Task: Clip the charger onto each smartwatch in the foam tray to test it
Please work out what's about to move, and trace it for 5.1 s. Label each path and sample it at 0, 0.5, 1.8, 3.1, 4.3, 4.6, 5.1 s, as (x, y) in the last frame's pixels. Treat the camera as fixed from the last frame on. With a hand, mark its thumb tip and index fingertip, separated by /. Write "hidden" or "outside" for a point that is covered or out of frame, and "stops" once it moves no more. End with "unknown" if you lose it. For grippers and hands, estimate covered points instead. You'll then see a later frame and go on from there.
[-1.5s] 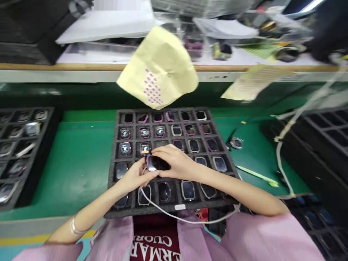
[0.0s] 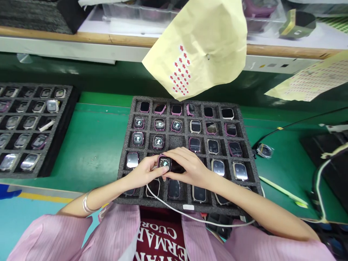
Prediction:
black charger clip with white cable: (160, 165) (160, 165) (178, 160) (170, 160) (180, 167) (183, 168) (174, 164)
purple smartwatch: (165, 164) (165, 163) (179, 142) stops
purple smartwatch: (195, 145) (195, 145) (181, 158) (192, 164) (180, 165) (186, 164) (176, 162)
left hand: (169, 167)/(168, 167) (170, 167)/(169, 167) (194, 173)/(189, 164) (183, 165)/(182, 159) unknown
right hand: (165, 176)/(162, 155) (164, 174)/(163, 157) (185, 168)/(182, 156) (204, 169)/(189, 154) (205, 175)/(191, 170) (201, 184)/(196, 162) (180, 171)/(175, 157)

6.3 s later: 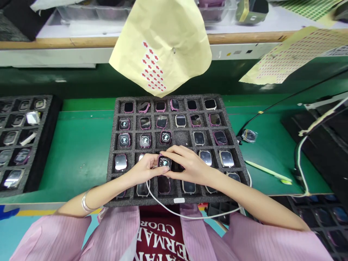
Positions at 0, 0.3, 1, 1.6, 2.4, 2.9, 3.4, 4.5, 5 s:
black charger clip with white cable: (160, 164) (160, 164) (161, 165) (161, 165) (161, 165) (160, 164) (160, 163) (165, 158) (179, 154)
purple smartwatch: (165, 163) (165, 164) (165, 164) (165, 164) (165, 164) (165, 164) (164, 162) (186, 140) (184, 138)
left hand: (173, 168)/(166, 168) (172, 168)/(165, 168) (172, 169)/(166, 169) (172, 170)/(167, 169) (172, 170)/(168, 168) (170, 170)/(165, 173) (173, 167)/(167, 166) (172, 166)/(170, 168) (187, 170)/(183, 163)
right hand: (165, 171)/(161, 154) (165, 172)/(161, 154) (165, 173)/(162, 155) (165, 173)/(162, 156) (165, 173)/(161, 154) (167, 177)/(162, 153) (166, 169)/(161, 152) (189, 145)/(185, 132) (201, 143)/(202, 132)

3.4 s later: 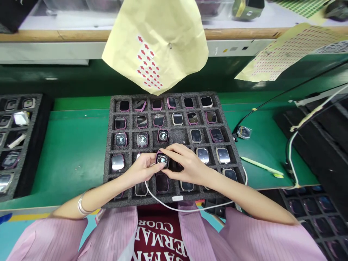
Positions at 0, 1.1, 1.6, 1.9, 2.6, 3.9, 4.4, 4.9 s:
black charger clip with white cable: (158, 162) (163, 157) (176, 152) (174, 152) (162, 153) (190, 153) (187, 150) (182, 153)
purple smartwatch: (162, 160) (183, 138) stops
gold smartwatch: (196, 136) (196, 136) (202, 133) (181, 150) (167, 150) (196, 136) stops
purple smartwatch: (216, 135) (216, 135) (216, 135) (216, 135) (216, 135) (216, 137) (202, 149) (186, 153)
left hand: (171, 165)/(165, 165) (170, 164)/(168, 166) (185, 167)/(181, 161) (187, 166)/(183, 155) (174, 155)/(171, 155) (198, 168)/(195, 162) (197, 168)/(192, 155) (194, 155)/(190, 154)
right hand: (164, 168)/(158, 150) (187, 142)/(183, 129) (198, 140)/(199, 130) (181, 158)/(178, 146) (168, 157)/(166, 143) (215, 142)/(208, 133) (203, 155)/(201, 139) (185, 162)/(181, 145)

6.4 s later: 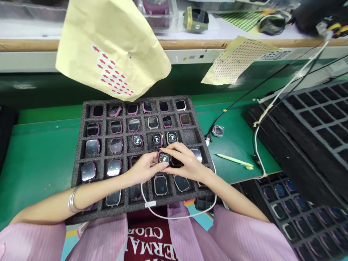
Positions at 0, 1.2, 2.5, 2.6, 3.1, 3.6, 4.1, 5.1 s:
black charger clip with white cable: (160, 159) (171, 162) (159, 166) (159, 167) (160, 168) (164, 166) (154, 166) (145, 169)
purple smartwatch: (164, 158) (191, 134) stops
gold smartwatch: (196, 155) (198, 157) (163, 165) (164, 165) (164, 167) (170, 166) (193, 153) (193, 153)
gold smartwatch: (177, 156) (177, 156) hidden hidden hidden hidden (177, 159) (149, 168)
left hand: (169, 163)/(168, 161) (172, 183)/(175, 168) (169, 173)/(169, 167) (169, 174)/(170, 167) (171, 173)/(172, 167) (172, 179)/(173, 167) (161, 180)/(161, 171) (155, 172)/(154, 171)
right hand: (163, 168)/(160, 149) (195, 163)/(192, 151) (161, 177)/(160, 159) (161, 177)/(161, 159) (162, 178)/(162, 160) (172, 176)/(171, 158) (185, 165)/(182, 153) (150, 174)/(144, 158)

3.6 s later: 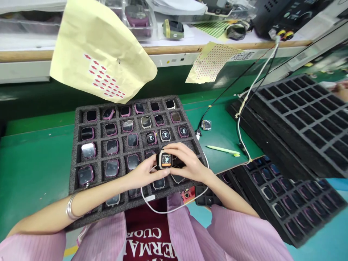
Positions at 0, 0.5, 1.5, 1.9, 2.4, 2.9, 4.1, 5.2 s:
black charger clip with white cable: (160, 160) (151, 161) (143, 164) (143, 166) (144, 165) (136, 164) (127, 162) (119, 163)
gold smartwatch: (166, 159) (185, 144) stops
gold smartwatch: hidden (171, 153) (148, 163) (148, 165) (148, 164) (172, 151) (169, 147) (169, 147)
purple smartwatch: hidden hidden hidden hidden hidden (150, 156) (132, 159) (153, 151)
left hand: (168, 170)/(168, 161) (158, 172)/(158, 165) (151, 166)/(151, 165) (151, 167)/(151, 167) (152, 168)/(153, 165) (143, 175)/(145, 167) (138, 160)/(138, 161) (124, 173)/(126, 169)
right hand: (168, 167)/(165, 151) (179, 158)/(176, 147) (148, 169)/(140, 154) (148, 171)/(141, 154) (148, 172)/(142, 154) (168, 157)/(164, 146) (134, 166)/(129, 152) (152, 158)/(148, 146)

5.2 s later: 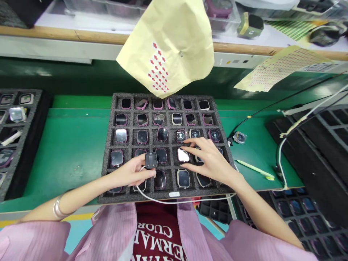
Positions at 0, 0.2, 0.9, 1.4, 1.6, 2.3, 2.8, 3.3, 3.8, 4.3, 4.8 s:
black charger clip with white cable: (151, 159) (151, 160) (143, 162) (143, 163) (144, 164) (130, 161) (124, 162) (126, 167) (126, 168) (128, 163) (128, 164)
purple smartwatch: (162, 155) (161, 154) (145, 161) (146, 162) (147, 162) (159, 155) (154, 154) hidden hidden hidden hidden
purple smartwatch: (140, 154) (140, 154) (140, 154) (140, 154) (140, 154) (140, 154) (139, 152) (128, 165) (127, 166) (130, 161) (130, 162)
left hand: (157, 171)/(155, 167) (156, 173)/(155, 166) (152, 166)/(152, 163) (154, 165)/(152, 163) (154, 165)/(153, 163) (138, 168)/(137, 166) (131, 172)/(132, 164) (134, 169)/(136, 165) (133, 168)/(136, 165) (136, 162)/(138, 161) (137, 164)/(138, 162)
right hand: (182, 162)/(179, 149) (162, 163)/(162, 151) (149, 167)/(144, 154) (149, 170)/(146, 154) (149, 171)/(146, 155) (160, 162)/(159, 148) (141, 159)/(140, 148) (133, 169)/(124, 159) (131, 175)/(124, 158) (133, 171)/(127, 153) (132, 172)/(128, 156)

